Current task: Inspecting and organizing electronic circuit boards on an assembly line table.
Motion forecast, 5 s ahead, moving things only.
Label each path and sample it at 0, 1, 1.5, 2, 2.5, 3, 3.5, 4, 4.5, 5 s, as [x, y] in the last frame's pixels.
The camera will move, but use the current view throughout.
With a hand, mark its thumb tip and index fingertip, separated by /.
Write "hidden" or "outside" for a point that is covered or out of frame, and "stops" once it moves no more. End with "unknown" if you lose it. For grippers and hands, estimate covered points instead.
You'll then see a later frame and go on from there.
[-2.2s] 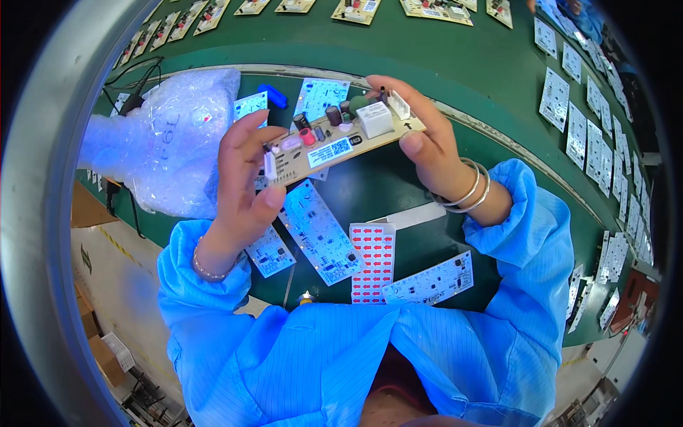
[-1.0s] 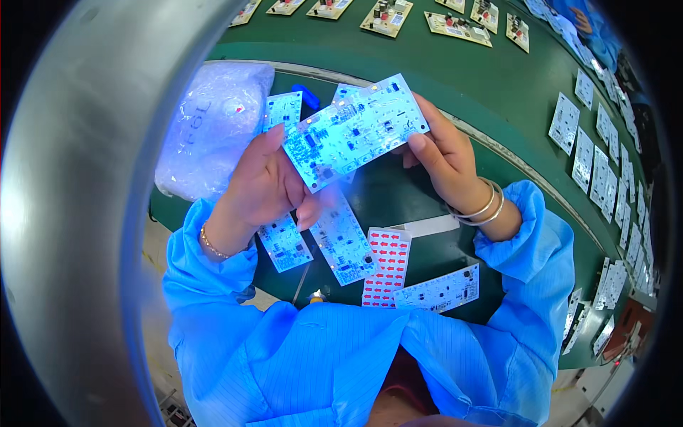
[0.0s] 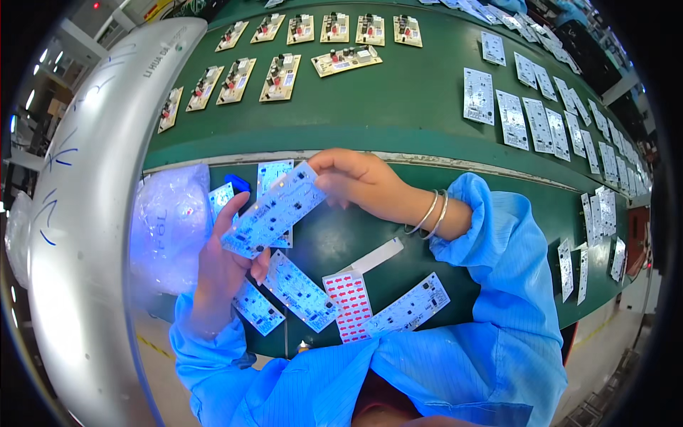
beige circuit board with white back: [274, 210] [359, 68] [365, 63] [412, 66] [361, 69] stops
beige circuit board with white back: [347, 60] [283, 69] [324, 66] [344, 75] stops
beige circuit board with red capacitor: hidden hidden hidden hidden [544, 338] [525, 325] [555, 334] [565, 318] [551, 312] [538, 310]
left hand: [214, 226]/[245, 196] [263, 108]/[237, 85] [339, 84]/[317, 48] [342, 89]/[326, 76] [366, 179]/[375, 149] [406, 212]/[436, 172] [409, 225]/[431, 174] [346, 215]/[378, 172] [292, 222]/[308, 181] [278, 224]/[288, 184]
right hand: [321, 179]/[305, 172] [350, 97]/[344, 75] [362, 93]/[362, 72] [380, 81]/[380, 61] unknown

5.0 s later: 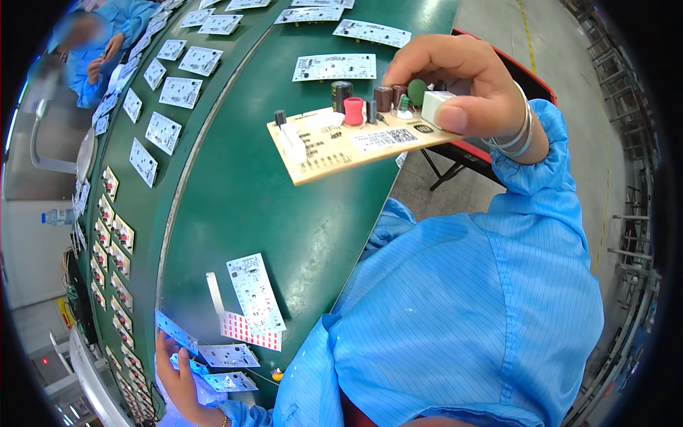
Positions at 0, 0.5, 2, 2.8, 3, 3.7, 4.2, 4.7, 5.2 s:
beige circuit board with red capacitor: [363, 139] [343, 180] [198, 210] [198, 210] [199, 213] [206, 214] [204, 217] [220, 220] [528, 45]
left hand: [179, 349]/[162, 332] [189, 353]/[172, 339] [191, 346]/[170, 344] [189, 336]/[168, 334] [200, 345]/[176, 343] [199, 344]/[174, 344] [199, 339]/[172, 334] [204, 332]/[175, 324] [193, 327]/[167, 319]
right hand: [439, 121]/[391, 90] [406, 174]/[318, 110] [192, 228]/[187, 212] [187, 227]/[188, 215] [187, 228]/[189, 214] [196, 229]/[195, 214] [189, 232]/[181, 218] [200, 217]/[179, 209] [540, 57]/[531, 54]

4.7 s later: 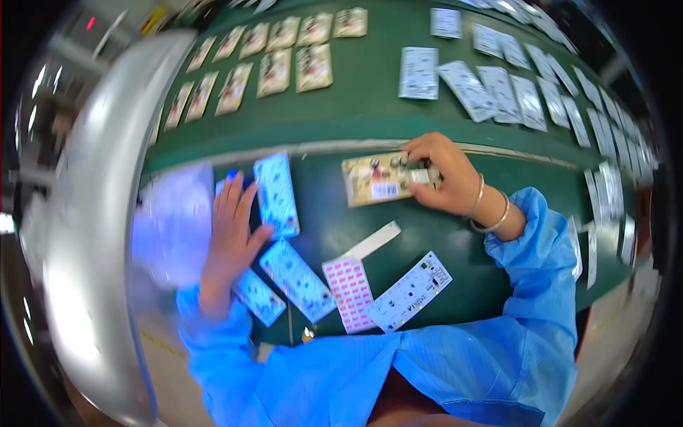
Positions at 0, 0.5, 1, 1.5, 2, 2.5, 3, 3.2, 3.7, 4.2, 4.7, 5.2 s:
beige circuit board with red capacitor: [386, 177] [604, 325] [528, 301] [543, 311] hidden hidden hidden hidden hidden hidden hidden hidden
white-backed circuit board: [418, 73] [418, 73] [418, 73] [409, 66] [353, 84] [222, 149] [222, 174] [219, 177] [235, 170] [132, 244] [96, 279] [110, 218]
left hand: [268, 229]/[251, 191] [261, 212]/[249, 178] [234, 177]/[213, 141] [411, 93]/[385, 55] [313, 117]/[313, 52] [221, 200]/[164, 169] [235, 217]/[141, 234] [234, 220]/[145, 241] [237, 219]/[190, 176] [193, 331]/[143, 296] [110, 273]/[100, 281] [116, 221]/[103, 218]
right hand: [420, 182]/[420, 156] [601, 337]/[599, 330] [529, 301]/[535, 301] [602, 291]/[605, 286] [444, 172]/[443, 110] [279, 151]/[257, 100] [304, 183]/[276, 118] [298, 184]/[272, 118] [296, 176]/[274, 112] [318, 206]/[283, 174] [341, 189]/[317, 153] [346, 191]/[332, 164]

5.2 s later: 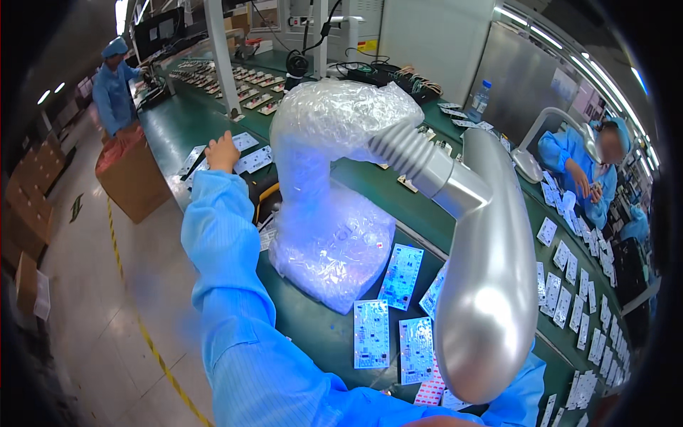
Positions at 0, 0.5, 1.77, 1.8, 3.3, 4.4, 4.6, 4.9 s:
white-backed circuit board: hidden hidden [427, 269] [421, 270] [424, 256] [415, 263] [458, 251] [457, 249]
left hand: [236, 150]/[228, 134] [242, 150]/[232, 139] [444, 288]/[467, 248] [440, 289]/[463, 248] [424, 281]/[414, 230] [411, 238]/[426, 266] [414, 231]/[457, 259] [412, 235]/[458, 256]
right hand: [455, 309]/[455, 286] [457, 307]/[458, 285] [467, 289]/[476, 252] [463, 289]/[471, 253] [466, 289]/[493, 241] [488, 253]/[469, 244] [496, 248]/[477, 237] [508, 248]/[489, 238]

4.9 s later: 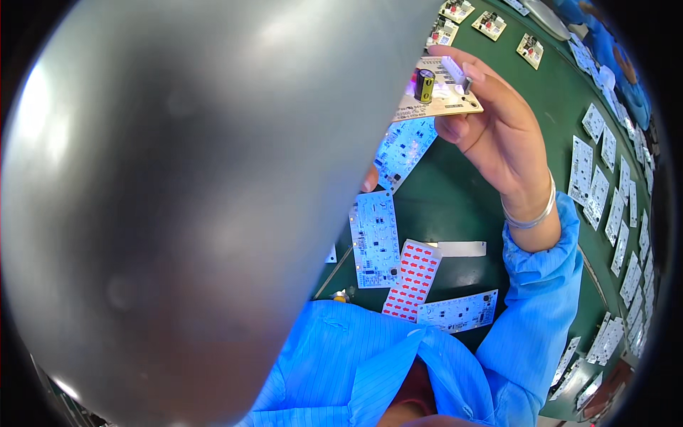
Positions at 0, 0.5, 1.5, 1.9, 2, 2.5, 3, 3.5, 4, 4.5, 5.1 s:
white-backed circuit board: [427, 91] [387, 109] [390, 94] [407, 94] [412, 93] [403, 90] [403, 85] [401, 90] [429, 82] [510, 50] [510, 50]
left hand: [258, 83]/[362, 90] [257, 80]/[355, 83] [215, 87]/[302, 46] [222, 109]/[340, 66] [227, 108]/[348, 69] [260, 73]/[364, 70] [299, 78]/[350, 73] [326, 95]/[350, 76] [300, 97]/[345, 82] [377, 142]/[390, 131] [380, 156]/[393, 146]
right hand: [474, 67]/[432, 54] [478, 95]/[433, 51] [459, 94]/[429, 58] [456, 86]/[435, 58] [455, 85]/[435, 60] [455, 89]/[428, 69] [457, 87]/[438, 65] [455, 92]/[439, 74] [481, 83]/[465, 84] [506, 74]/[497, 71] [561, 162]/[582, 147]

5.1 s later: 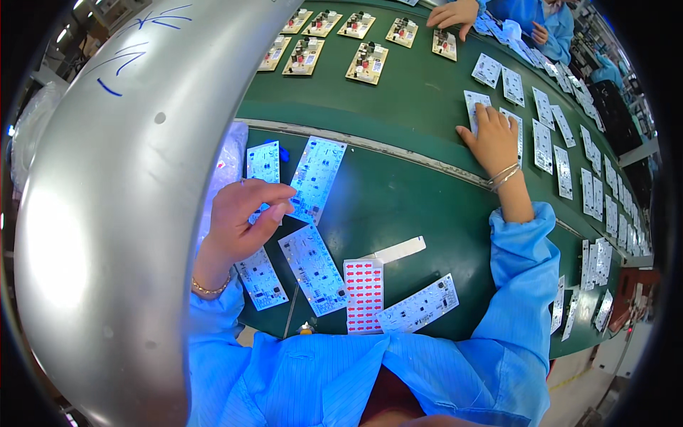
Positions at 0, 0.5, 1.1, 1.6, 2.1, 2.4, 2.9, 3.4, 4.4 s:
white-backed circuit board: [479, 113] [424, 105] [280, 151] [281, 147] [261, 131] [263, 135] [284, 125] [284, 129] [417, 73]
left hand: [281, 207]/[289, 194] [288, 204]/[282, 163] [275, 184]/[220, 130] [268, 182]/[195, 141] [254, 182]/[178, 143] [236, 166]/[215, 126] [209, 140]/[271, 134] [192, 148]/[273, 147] [207, 140]/[262, 132]
right hand: [463, 126]/[478, 102] [437, 125]/[447, 79] [326, 155]/[290, 90] [323, 152]/[316, 70] [302, 155]/[301, 78] [312, 151]/[310, 82] [317, 150]/[314, 82] [317, 148]/[313, 90] [439, 89]/[429, 79]

